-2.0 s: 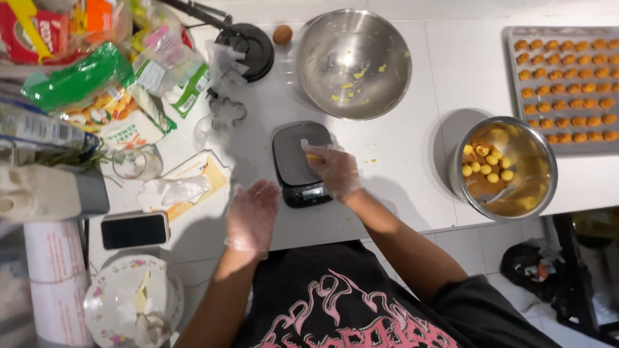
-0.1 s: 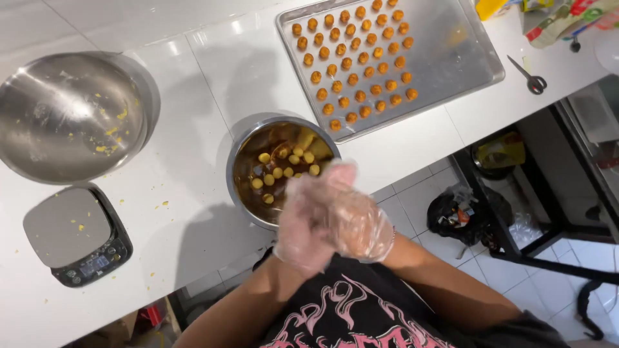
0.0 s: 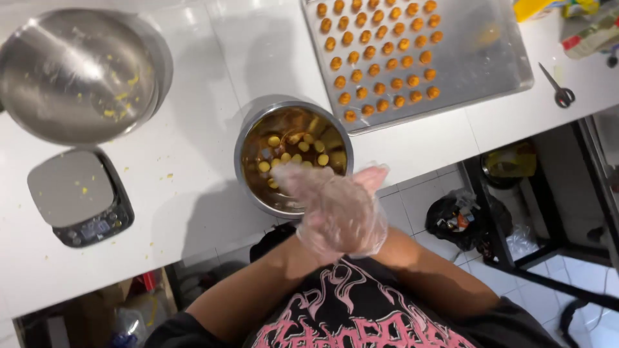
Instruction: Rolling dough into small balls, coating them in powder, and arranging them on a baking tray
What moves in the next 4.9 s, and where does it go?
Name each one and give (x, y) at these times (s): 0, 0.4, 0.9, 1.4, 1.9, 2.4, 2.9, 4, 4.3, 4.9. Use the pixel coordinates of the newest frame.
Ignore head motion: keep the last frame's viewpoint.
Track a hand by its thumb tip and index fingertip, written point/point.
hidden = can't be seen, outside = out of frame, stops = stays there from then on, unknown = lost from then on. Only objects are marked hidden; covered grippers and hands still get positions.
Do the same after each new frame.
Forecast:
steel mixing bowl with brown powder: (294, 159) (294, 159) (289, 163) (304, 146) (337, 160) (347, 201) (348, 218) (355, 227) (361, 204) (348, 207)
left hand: (276, 172)/(329, 169) (263, 199)/(285, 170) (258, 211)/(269, 214) (228, 288)/(244, 275) (219, 314)/(237, 302) (235, 297)/(250, 287) (229, 299)/(246, 292) (218, 295)/(236, 287) (229, 290)/(245, 283) (230, 286)/(243, 281)
right hand: (307, 222)/(293, 188) (304, 138)/(308, 158) (323, 148)/(324, 134) (357, 166)/(355, 162) (377, 199)/(368, 188) (387, 233)/(385, 218) (398, 232)/(388, 227) (404, 252)/(399, 239) (408, 234)/(399, 224) (401, 235)/(400, 229)

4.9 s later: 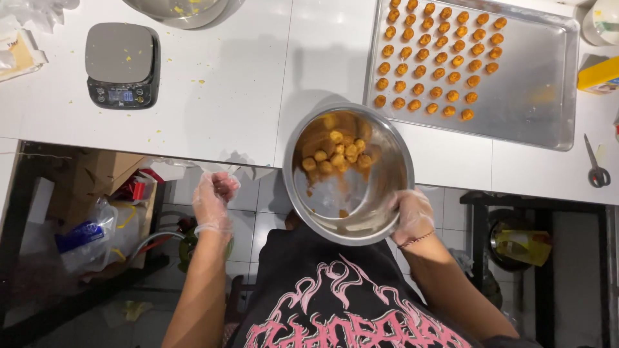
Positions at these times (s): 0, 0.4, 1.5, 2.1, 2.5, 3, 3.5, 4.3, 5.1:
steel mixing bowl with brown powder: (348, 174) (346, 154) (355, 153) (340, 160) (337, 178) (349, 186) (342, 167) (340, 167) (341, 181)
left hand: (212, 174)/(226, 175) (210, 170)/(228, 171) (218, 162)/(236, 165) (221, 165)/(238, 166) (214, 165)/(230, 166) (216, 162)/(234, 164) (208, 164)/(225, 167) (213, 160)/(231, 165) (203, 161)/(223, 164)
right hand: (386, 219)/(388, 212) (389, 196)/(387, 195) (385, 214)/(385, 210) (382, 205)/(379, 193) (381, 219)/(382, 209) (390, 230)/(385, 219) (377, 219)/(384, 207) (384, 212)/(385, 206) (381, 224)/(381, 216)

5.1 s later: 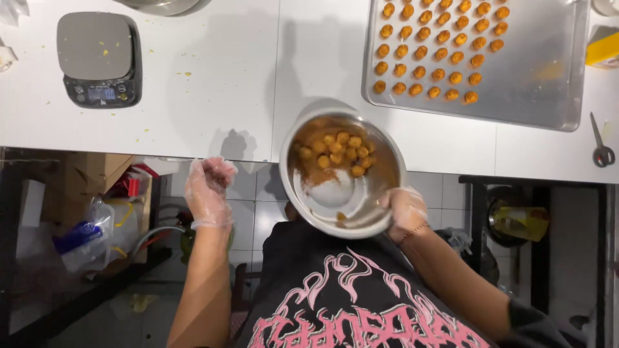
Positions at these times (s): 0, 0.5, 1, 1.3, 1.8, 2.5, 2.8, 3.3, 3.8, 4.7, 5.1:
steel mixing bowl with brown powder: (342, 172) (349, 163) (349, 160) (346, 157) (341, 164) (334, 167) (353, 179) (379, 171) (355, 177) (381, 176) (396, 186)
left hand: (197, 162)/(218, 164) (201, 163)/(219, 166) (200, 160)/(217, 163) (199, 155)/(218, 157) (191, 155)/(211, 157) (188, 162)/(208, 165) (186, 167)/(207, 167) (191, 172)/(212, 171) (192, 171)/(213, 169) (223, 158)/(244, 162) (347, 171)/(351, 154)
right hand: (384, 215)/(384, 207) (386, 208)/(381, 205) (385, 198)/(383, 196) (383, 196)/(386, 192) (390, 207)/(391, 206) (371, 203)/(368, 200) (395, 212)/(389, 210) (410, 213)/(405, 204) (396, 216)/(394, 210) (404, 221)/(408, 220) (439, 231)/(431, 224)

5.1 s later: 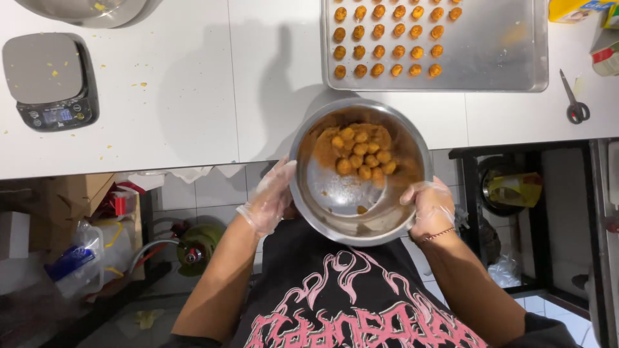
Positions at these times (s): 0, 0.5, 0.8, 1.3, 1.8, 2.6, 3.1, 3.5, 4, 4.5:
steel mixing bowl with brown powder: (360, 171) (416, 110) (450, 93) (443, 98) (422, 99) (389, 117) (384, 136) (389, 135) (393, 122) (391, 120)
powder-coated dough ball: hidden hidden hidden hidden (474, 57) (480, 20) (464, 29) (453, 35) (490, 10) (457, 31)
left hand: (297, 163)/(306, 145) (384, 145)/(373, 128) (429, 143)/(404, 126) (428, 151)/(410, 135) (409, 146)/(390, 133) (405, 163)/(377, 143) (416, 185)/(386, 165) (416, 183)/(385, 162) (411, 176)/(392, 159) (401, 177)/(388, 160)
right hand: (415, 210)/(404, 205) (478, 108)/(483, 108) (478, 84)/(480, 59) (451, 76)/(432, 59) (470, 73)/(453, 59) (469, 22)/(471, 17) (461, 21)/(452, 22) (454, 39)/(440, 33) outside (453, 41)/(459, 21)

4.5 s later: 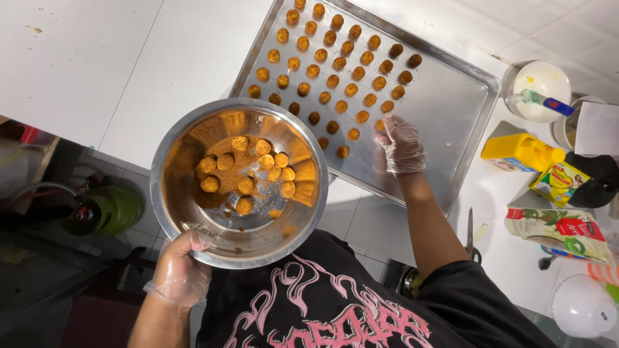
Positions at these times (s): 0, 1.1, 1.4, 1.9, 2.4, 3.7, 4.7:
steel mixing bowl with brown powder: (239, 183) (268, 187) (271, 189) (256, 181) (216, 173) (220, 182) (261, 184)
left hand: (205, 246)/(215, 221) (234, 240)/(230, 211) (235, 245)/(233, 220) (220, 231)/(227, 208) (188, 231)/(195, 201) (189, 239)/(203, 217) (222, 239)/(216, 207)
right hand: (379, 134)/(386, 118) (282, 179)/(287, 157) (303, 172)/(301, 179) (363, 157)/(360, 148) (371, 145)/(371, 136) (378, 125)/(377, 114) (283, 188)/(283, 175)

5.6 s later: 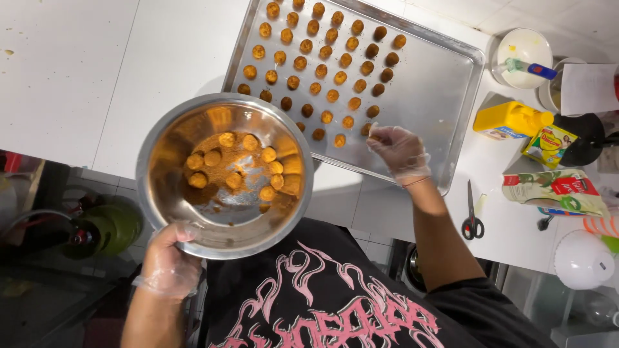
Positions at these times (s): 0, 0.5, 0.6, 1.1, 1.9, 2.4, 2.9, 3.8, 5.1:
steel mixing bowl with brown powder: (224, 176) (169, 173) (169, 175) (214, 178) (270, 172) (260, 170) (258, 164) (310, 170) (243, 166)
powder-coated dough ball: hidden hidden hidden hidden (336, 153) (427, 45) (423, 45) (415, 46) (415, 46)
left hand: (193, 234)/(205, 214) (148, 241)/(157, 204) (146, 244)/(155, 205) (191, 242)/(187, 218) (236, 225)/(237, 194) (241, 227)/(232, 198) (246, 222)/(230, 194) (288, 225)/(272, 195) (233, 225)/(228, 208)
right hand: (369, 141)/(371, 138) (355, 149)/(359, 147) (355, 152)/(354, 143) (347, 151)/(348, 141) (335, 161)/(327, 146) (419, 46)/(422, 35) (411, 41)/(411, 38) (324, 148)/(329, 152) (405, 68)/(411, 56)

